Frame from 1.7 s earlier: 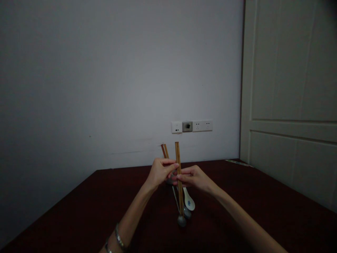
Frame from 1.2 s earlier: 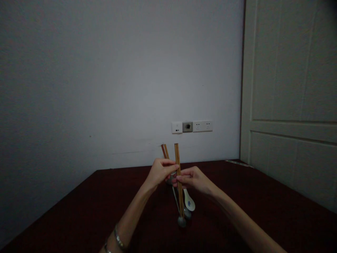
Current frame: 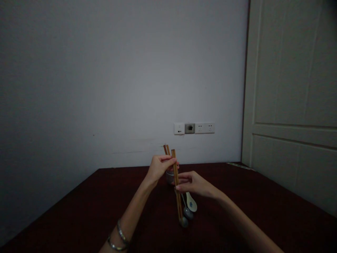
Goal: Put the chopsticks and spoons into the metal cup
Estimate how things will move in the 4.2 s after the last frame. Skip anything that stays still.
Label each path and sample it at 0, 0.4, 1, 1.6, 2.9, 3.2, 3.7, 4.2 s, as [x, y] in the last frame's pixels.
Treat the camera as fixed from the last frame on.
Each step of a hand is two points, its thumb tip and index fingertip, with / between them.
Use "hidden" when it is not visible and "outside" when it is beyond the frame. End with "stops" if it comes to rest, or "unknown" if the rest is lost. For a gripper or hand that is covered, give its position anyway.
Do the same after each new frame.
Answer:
pair of wooden chopsticks: [177, 185] [177, 188] [180, 190] [180, 191] [171, 185] [172, 185] [177, 153] [175, 148]
left hand: [179, 159]/[179, 162] [180, 160]/[181, 162] [182, 163]/[184, 165] [182, 164]/[184, 167] [174, 158]/[174, 161] [170, 155]/[172, 158] [150, 167]/[153, 171] [149, 172]/[152, 175]
right hand: [178, 189]/[171, 181] [181, 156]/[178, 149] [179, 158]/[177, 154] [179, 159]/[177, 156] [170, 175]/[170, 176] [171, 174]/[171, 175] [176, 148]/[176, 149] [174, 141]/[175, 142]

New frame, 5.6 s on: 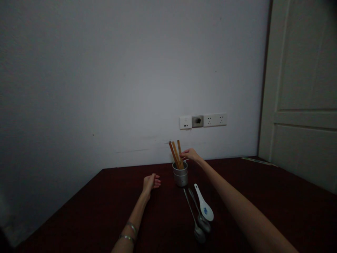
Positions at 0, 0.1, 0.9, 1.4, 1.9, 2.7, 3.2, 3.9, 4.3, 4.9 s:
left hand: [156, 174]/[159, 177] [156, 174]/[159, 177] [155, 175]/[159, 178] [156, 175]/[159, 178] [156, 175]/[159, 178] [160, 179]/[160, 183] [186, 207]/[185, 212] [191, 207]/[189, 211] [192, 209]/[191, 205] [187, 205]/[187, 206]
right hand: [179, 156]/[180, 157] [179, 156]/[180, 157] [183, 155]/[184, 156] [216, 177]/[214, 174] [222, 190]/[219, 185] stops

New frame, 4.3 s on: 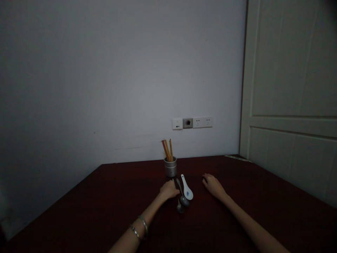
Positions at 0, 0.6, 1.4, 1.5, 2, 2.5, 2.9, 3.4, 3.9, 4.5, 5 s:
long-handled metal spoon: [176, 193] [175, 191] [177, 169] [178, 170] [181, 171] [177, 169] [177, 169] [176, 165] [175, 169] stops
left hand: [178, 193]/[178, 191] [173, 189]/[174, 191] [178, 166]/[177, 172] [179, 167]/[178, 172] [182, 170]/[181, 174] [176, 172]/[176, 173] [171, 164]/[172, 164] [171, 160]/[169, 160] [175, 160]/[176, 161] [174, 162]/[176, 163] [176, 166]/[178, 167]
right hand: [204, 180]/[202, 176] [204, 180]/[202, 177] [176, 145]/[176, 144] [175, 146]/[174, 146] [176, 147]/[176, 148] [186, 154]/[187, 156] [188, 181]/[190, 183] [181, 179]/[184, 181] [176, 179]/[178, 182] [177, 164]/[177, 166] [172, 159]/[173, 161]

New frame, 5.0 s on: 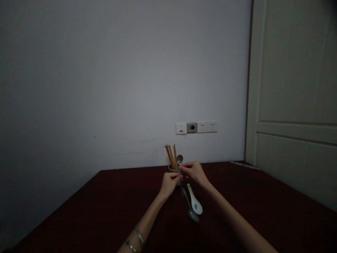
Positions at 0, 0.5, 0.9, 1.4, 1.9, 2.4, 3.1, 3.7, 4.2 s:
long-handled metal spoon: [181, 179] [177, 157] [173, 156] [171, 162] stops
left hand: [184, 176]/[185, 176] [159, 169]/[162, 172] [155, 174]/[159, 178] [156, 176]/[160, 180] [156, 177]/[160, 181] [157, 178]/[160, 181] stops
right hand: [179, 167]/[179, 170] [177, 147]/[177, 148] [171, 148]/[171, 150] [169, 160]/[170, 161] [169, 163]/[170, 163] stops

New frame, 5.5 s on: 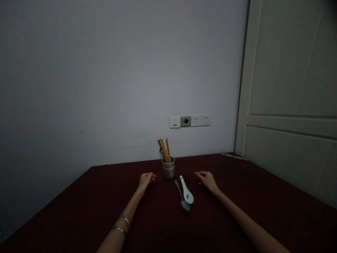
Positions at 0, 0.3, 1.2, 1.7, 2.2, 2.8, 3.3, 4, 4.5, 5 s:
shorter metal spoon: [182, 196] [182, 196] [181, 195] [181, 196] [177, 192] [176, 168] [171, 169] [172, 171] [172, 154] [168, 149]
left hand: [153, 173]/[156, 177] [161, 174]/[161, 178] [180, 195]/[181, 196] [179, 197]/[182, 196] [175, 194]/[178, 195] [178, 170]/[176, 172] [174, 166]/[171, 172] [176, 169]/[173, 173] [163, 163]/[164, 166] [154, 166]/[155, 171]
right hand: [195, 172]/[195, 177] [195, 172]/[195, 178] [195, 172]/[195, 178] [195, 172]/[195, 178] [195, 172]/[195, 178] [195, 172]/[195, 179] [195, 173]/[195, 179] [174, 153]/[174, 154] [174, 141]/[173, 143] [169, 136]/[169, 137]

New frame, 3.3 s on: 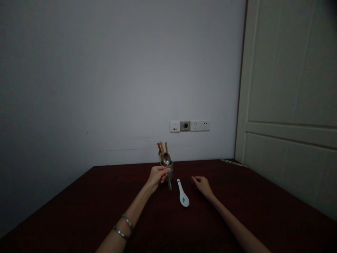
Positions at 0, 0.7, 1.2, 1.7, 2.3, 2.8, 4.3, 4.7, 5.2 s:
shorter metal spoon: [168, 171] [169, 173] [169, 156] [166, 151] [165, 163] stops
left hand: [171, 169]/[168, 174] [172, 172]/[170, 176] [160, 166]/[162, 169] [153, 169]/[154, 173] [153, 170]/[155, 175] [154, 171]/[155, 175] [173, 177]/[170, 183] [179, 183]/[176, 188] [180, 178]/[178, 184]
right hand: [192, 177]/[192, 183] [172, 156]/[171, 157] [172, 144]/[172, 146] [168, 140]/[168, 141] [165, 153]/[165, 154] [165, 154]/[165, 154] [196, 187]/[193, 184] stops

